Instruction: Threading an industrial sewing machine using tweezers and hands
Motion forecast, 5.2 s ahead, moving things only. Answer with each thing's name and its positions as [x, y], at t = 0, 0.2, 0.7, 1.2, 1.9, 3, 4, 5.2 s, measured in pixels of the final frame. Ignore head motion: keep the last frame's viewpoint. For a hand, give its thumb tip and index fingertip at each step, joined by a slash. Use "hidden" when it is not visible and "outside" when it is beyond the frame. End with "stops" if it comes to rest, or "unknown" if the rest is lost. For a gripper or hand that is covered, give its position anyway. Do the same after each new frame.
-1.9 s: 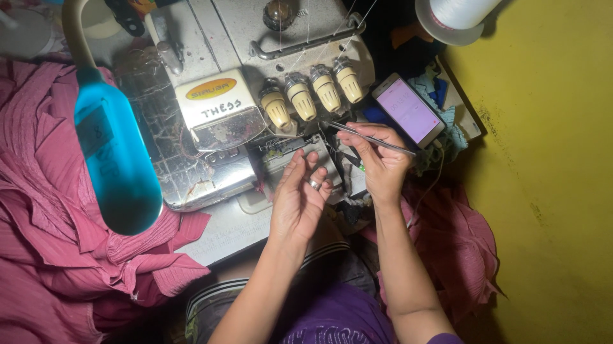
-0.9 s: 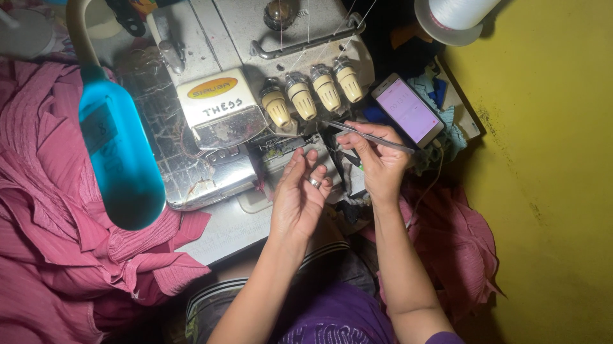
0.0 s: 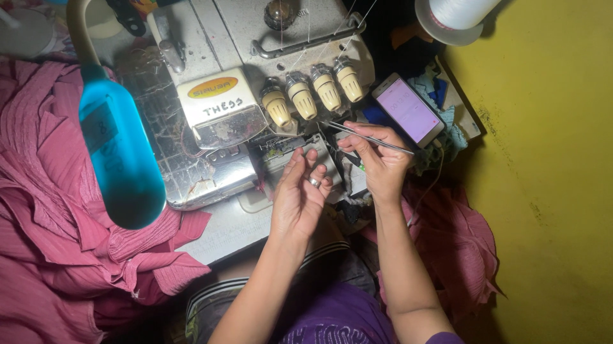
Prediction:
long metal tweezers: [370, 139] [371, 138] [372, 136] [371, 136] [377, 137] [360, 176] [357, 191] [366, 208]
white thread strand: hidden hidden hidden hidden [326, 133] [338, 164] [324, 176] [309, 168]
left hand: [302, 159]/[303, 150] [302, 158]/[303, 150] [303, 155]/[302, 148] [302, 156]/[302, 147] [302, 157]/[303, 149] [354, 228]/[340, 232] [320, 208]/[329, 206] [312, 197]/[324, 187]
right hand: [352, 135]/[356, 131] [353, 134]/[357, 130] [350, 129]/[353, 124] [348, 129]/[350, 124] [358, 131]/[359, 127] [333, 184]/[326, 171] [336, 191]/[331, 173] [327, 206]/[331, 199]

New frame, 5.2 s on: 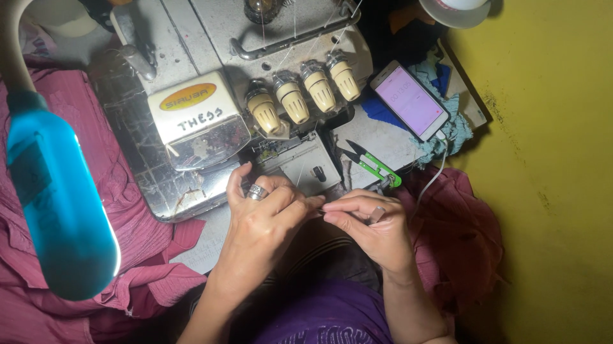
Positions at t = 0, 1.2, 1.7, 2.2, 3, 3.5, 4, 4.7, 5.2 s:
long metal tweezers: [364, 218] [403, 205] [399, 203] [429, 168] [378, 166] [380, 165] [362, 147] stops
white thread strand: [301, 178] [321, 209] [325, 209] hidden hidden hidden [328, 140] stops
left hand: [305, 210]/[318, 198] [306, 197]/[313, 202] [305, 197]/[318, 201] [253, 196]/[254, 181] [254, 195]/[261, 184] [341, 176]/[346, 158] [327, 167]/[332, 136] [327, 167]/[329, 138] [324, 165]/[324, 138]
right hand: [323, 216]/[326, 210] [378, 210]/[384, 202] [370, 208]/[377, 200] [408, 157]/[416, 165] [357, 165]/[363, 165] [362, 166]/[368, 161] [340, 137]/[348, 138] stops

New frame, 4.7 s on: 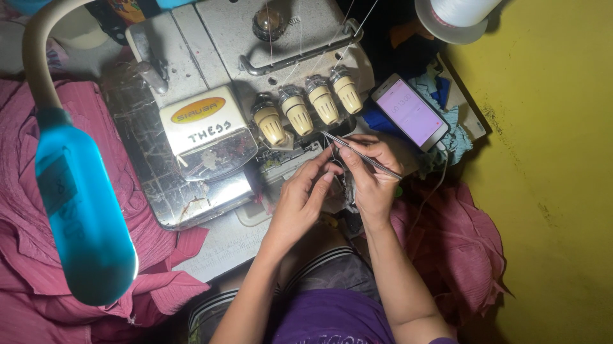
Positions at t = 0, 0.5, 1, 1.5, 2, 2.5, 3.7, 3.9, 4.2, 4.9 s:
white thread strand: [332, 151] [330, 150] [328, 147] [326, 147] [326, 145] [325, 146] [323, 144] [319, 149] [317, 146] [312, 143]
left hand: [330, 175]/[331, 146] [327, 173]/[327, 146] [325, 171]/[325, 144] [323, 170]/[323, 143] [323, 169]/[324, 142] [321, 170]/[324, 143] [318, 168]/[320, 143] [307, 164]/[309, 150] [299, 156]/[299, 149] [297, 153]/[297, 147]

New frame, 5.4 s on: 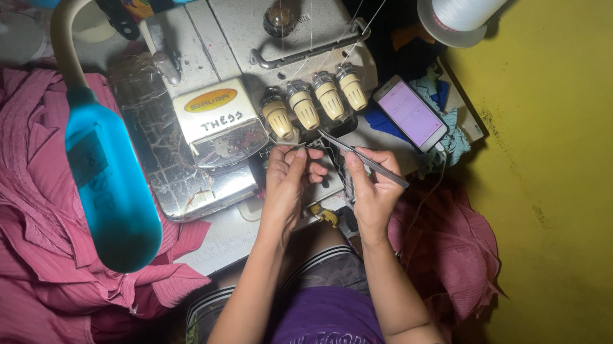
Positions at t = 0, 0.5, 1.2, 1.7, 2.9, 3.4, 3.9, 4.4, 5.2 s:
right hand: [349, 154]/[359, 152] [353, 148]/[361, 146] [346, 148]/[355, 150] [351, 152]/[359, 151] [352, 150]/[360, 149] [352, 148]/[359, 148] [345, 150]/[352, 152] [347, 150]/[354, 149] [339, 147]/[347, 148]

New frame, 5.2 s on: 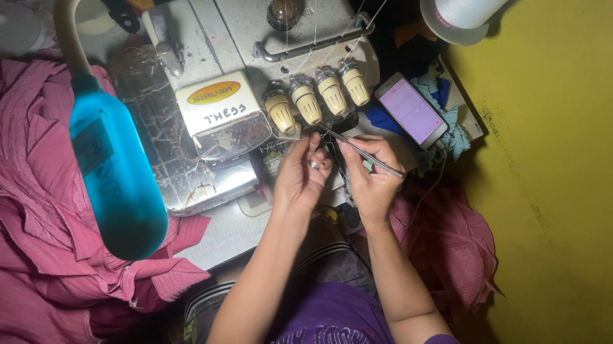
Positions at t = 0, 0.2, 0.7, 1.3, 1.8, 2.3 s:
long metal tweezers: [363, 153] [364, 153] [367, 151] [412, 185] [341, 214] [380, 178]
white thread strand: [321, 135] [321, 133] [320, 136] [328, 191] [328, 223] [360, 223]
left hand: [311, 137]/[308, 138] [313, 133]/[308, 136] [312, 136]/[309, 142] [331, 209]/[331, 216] [318, 256]/[320, 247] [376, 289]/[387, 281]
right hand: [342, 142]/[350, 144] [342, 141]/[351, 143] [348, 143]/[357, 143] [387, 178]/[370, 173] [325, 204]/[332, 224] [356, 179]/[343, 181]

